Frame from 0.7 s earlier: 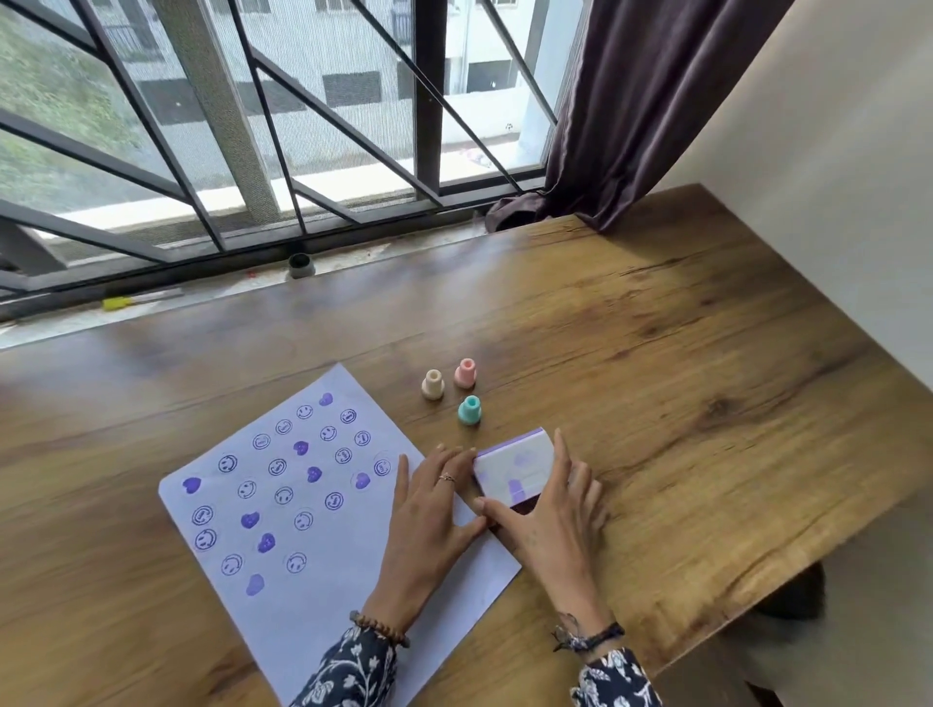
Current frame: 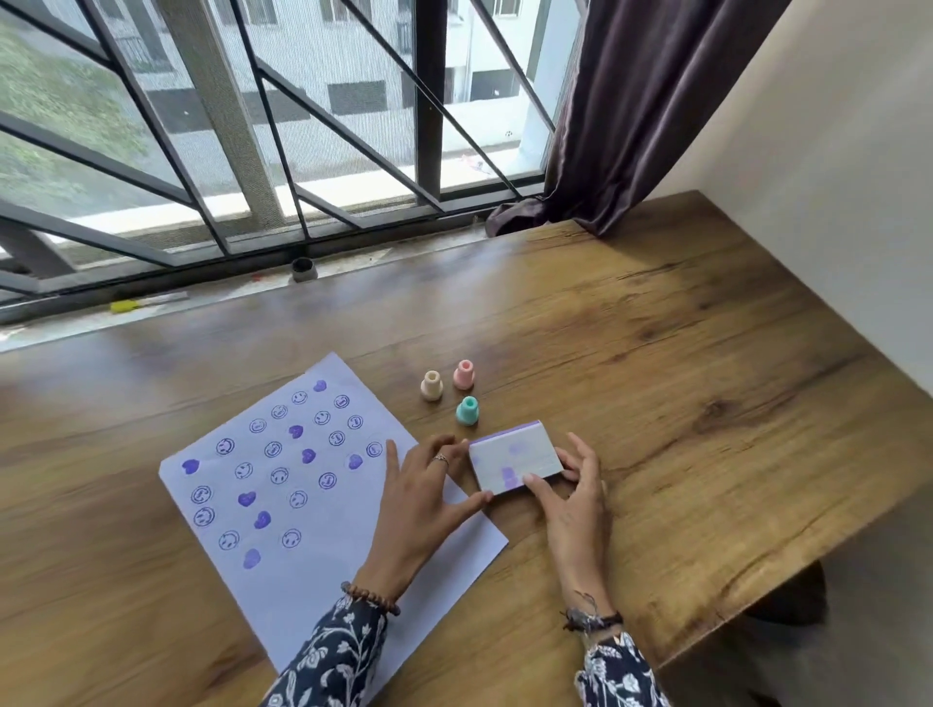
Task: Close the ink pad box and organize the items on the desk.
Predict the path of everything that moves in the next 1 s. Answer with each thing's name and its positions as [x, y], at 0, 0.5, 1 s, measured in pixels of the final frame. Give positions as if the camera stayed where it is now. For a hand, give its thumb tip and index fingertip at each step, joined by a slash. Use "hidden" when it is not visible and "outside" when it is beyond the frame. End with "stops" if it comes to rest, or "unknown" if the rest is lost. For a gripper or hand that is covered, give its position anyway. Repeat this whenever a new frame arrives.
left hand: [487, 486]/[466, 436] [458, 491]/[439, 436] [372, 575]/[350, 529]
right hand: [523, 476]/[564, 432] [493, 490]/[519, 452] [395, 576]/[415, 532]

